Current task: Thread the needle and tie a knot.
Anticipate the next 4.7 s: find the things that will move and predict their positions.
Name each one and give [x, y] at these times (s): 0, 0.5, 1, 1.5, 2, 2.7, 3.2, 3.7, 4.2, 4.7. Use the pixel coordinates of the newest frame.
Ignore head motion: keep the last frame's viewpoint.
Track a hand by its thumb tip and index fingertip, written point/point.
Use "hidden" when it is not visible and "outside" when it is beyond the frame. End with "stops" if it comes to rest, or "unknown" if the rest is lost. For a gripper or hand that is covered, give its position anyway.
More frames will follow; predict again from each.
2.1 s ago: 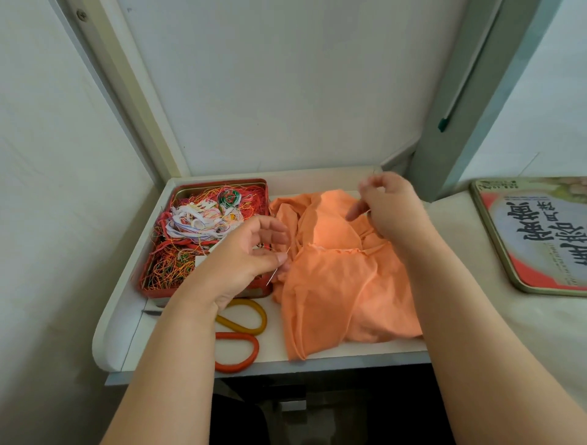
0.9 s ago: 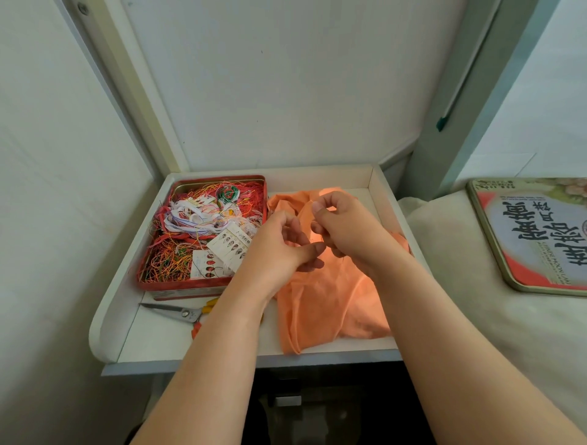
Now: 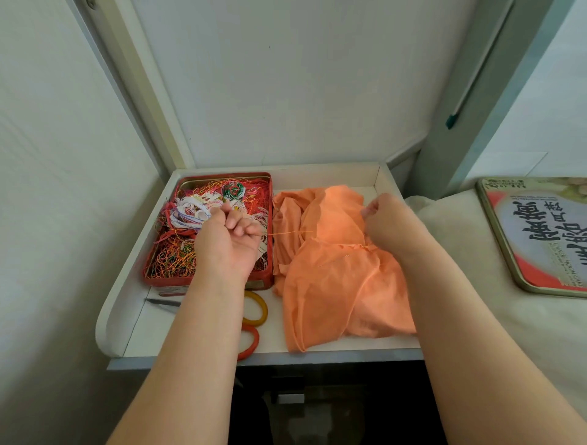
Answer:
length of orange thread: [303, 231] [293, 222] [309, 199] [311, 209] [306, 216] [289, 219] [311, 206] [304, 215] [294, 218] [307, 205]
left hand: [221, 205]/[230, 204] [250, 195]/[255, 196] [285, 192]/[307, 187] [275, 193]/[290, 184] [251, 196]/[254, 191] [265, 195]/[260, 192] [300, 201]/[313, 197] [312, 205]/[323, 212] [294, 217]/[299, 237] [302, 212]/[305, 187]
right hand: [367, 210]/[367, 214] [308, 210]/[307, 215] [326, 190]/[322, 195] [337, 207]/[332, 211] [370, 217]/[360, 216] [370, 212]/[365, 214] [319, 192]/[313, 200] [304, 206]/[306, 205] [298, 215]/[299, 216] [310, 198]/[305, 208]

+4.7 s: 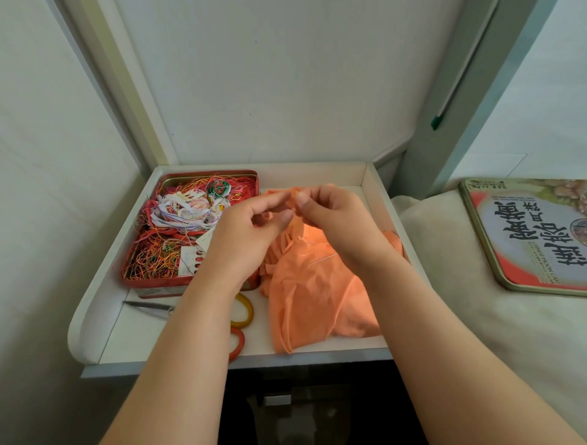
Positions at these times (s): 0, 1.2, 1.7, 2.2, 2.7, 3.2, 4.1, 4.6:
length of orange thread: [294, 204] [281, 206] [287, 212] [292, 222] [290, 215] [286, 215] [290, 218] [289, 221]
left hand: [289, 211]/[293, 185] [267, 194]/[272, 196] [279, 195]/[286, 190] [289, 226]/[297, 218] [290, 213]/[298, 214] [281, 209]/[284, 206] [289, 219]/[281, 217] [291, 221]/[274, 222]
right hand: [298, 196]/[293, 206] [289, 211]/[291, 220] [299, 213]/[301, 222] [297, 218]/[302, 227] [290, 206]/[296, 217] [287, 211]/[291, 219] [294, 209]/[294, 215] [294, 213]/[295, 221]

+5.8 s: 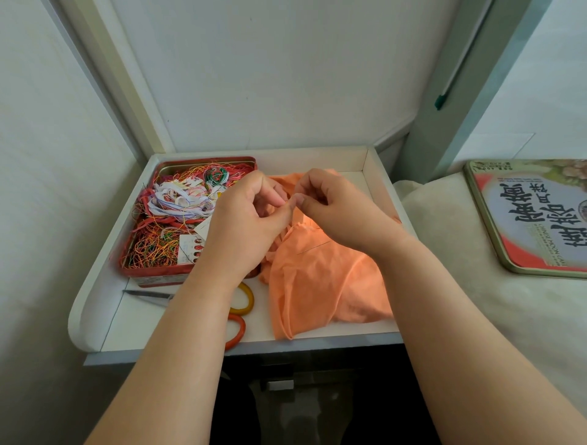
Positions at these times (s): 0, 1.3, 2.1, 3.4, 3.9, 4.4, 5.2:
silver sewing needle: hidden hidden [325, 190] hidden [452, 119] [451, 95] [383, 155]
length of orange thread: [292, 203] [305, 193] [276, 190] [279, 184] [323, 176] [384, 179] [407, 231]
left hand: [297, 201]/[281, 207] [293, 197]/[299, 174] [212, 196]/[221, 191] [176, 208]/[178, 203] [204, 211]/[210, 211] [296, 218]/[298, 204] [299, 198]/[307, 208]
right hand: [296, 194]/[296, 200] [325, 178]/[321, 181] [328, 181]/[338, 195] [386, 144]/[380, 154] [429, 129]/[412, 133] [451, 114]/[432, 124] [390, 165]/[379, 175]

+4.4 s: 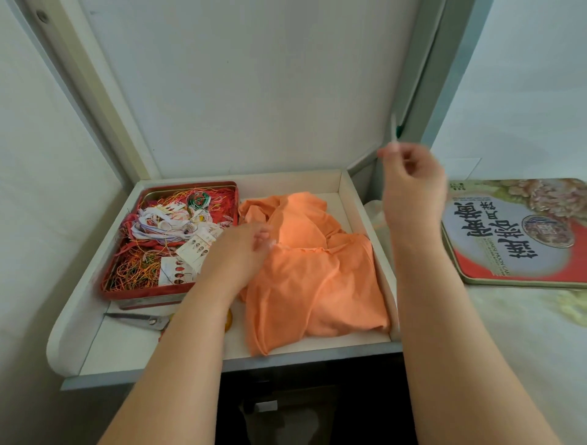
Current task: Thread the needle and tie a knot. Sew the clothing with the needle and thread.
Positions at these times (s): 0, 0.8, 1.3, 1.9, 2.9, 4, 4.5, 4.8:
silver sewing needle: [393, 130] [342, 181] [268, 231] [268, 228] [416, 151] [293, 191] [293, 187] [323, 166]
length of orange thread: [344, 202] [367, 248] hidden hidden [394, 190] hidden hidden [304, 333]
orange garment: [312, 273] [310, 270] [295, 275] [295, 274] [290, 259] [273, 256] [274, 258] [280, 250]
left hand: [270, 239]/[272, 225] [270, 220]/[277, 229] [258, 250]/[264, 243] [258, 251]/[257, 248] [207, 222]/[210, 208] [246, 202]/[244, 207] [248, 202]/[241, 203] [275, 218]/[276, 234]
right hand: [395, 146]/[380, 154] [349, 189]/[339, 198] [272, 234]/[282, 254] [277, 231]/[281, 245] [414, 167]/[401, 164] [254, 224]/[284, 221] [266, 220]/[285, 216] [284, 191]/[315, 195]

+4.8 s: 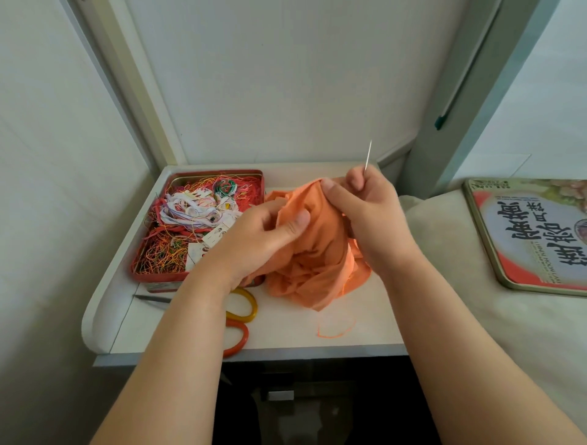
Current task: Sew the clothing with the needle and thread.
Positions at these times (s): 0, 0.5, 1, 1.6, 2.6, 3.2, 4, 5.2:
silver sewing needle: [368, 156] [377, 155] [386, 153] [360, 159] [314, 179] [315, 195] [301, 217] hidden
length of orange thread: [339, 330] [353, 323] [352, 319] [345, 321] [337, 320] [340, 318] [335, 320] [334, 320]
orange garment: [316, 243] [330, 216] [325, 247] [320, 252] [319, 257] [316, 259] stops
left hand: [315, 209]/[311, 226] [258, 176]/[261, 162] [254, 218]/[254, 202] [294, 201]/[305, 207] [309, 201]/[313, 205] [300, 203]/[302, 200] [305, 213]/[305, 211] [298, 202]/[298, 212]
right hand: [323, 181]/[357, 187] [405, 143]/[440, 162] [357, 184]/[386, 188] [333, 173]/[357, 201] [315, 185]/[312, 203] [335, 203]/[317, 203] [309, 211]/[309, 222] [322, 198]/[322, 209]

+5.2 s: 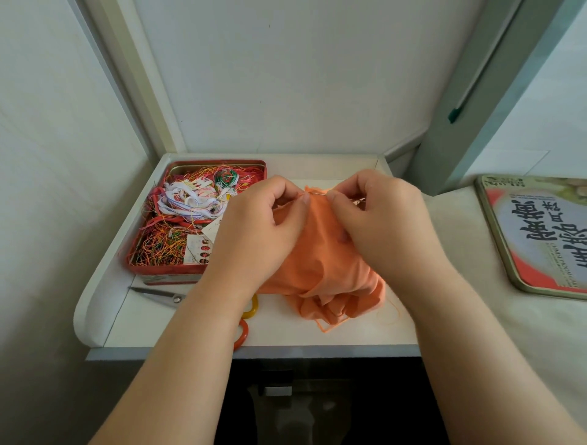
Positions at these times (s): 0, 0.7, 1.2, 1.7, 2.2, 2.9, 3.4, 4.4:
silver sewing needle: hidden hidden hidden [407, 184] [434, 158] hidden hidden [296, 200]
length of orange thread: [341, 321] [343, 322] [349, 250] [353, 200] [353, 206] [333, 211] [313, 214] [291, 212]
orange garment: [323, 259] [329, 264] [331, 267] [325, 261] [326, 259] [318, 260] [315, 260] [307, 262]
left hand: [306, 194]/[305, 205] [309, 197]/[311, 196] [334, 218]/[339, 216] [316, 222]/[317, 218] [308, 225]/[305, 221] [282, 213]/[280, 211] [293, 206]/[298, 209] [285, 194]/[291, 200]
right hand: [332, 191]/[330, 203] [313, 205]/[319, 233] [328, 187]/[323, 212] [416, 165]/[415, 175] [430, 163]/[408, 177] [390, 185]/[385, 193] [357, 152]/[345, 149] [301, 203]/[304, 209]

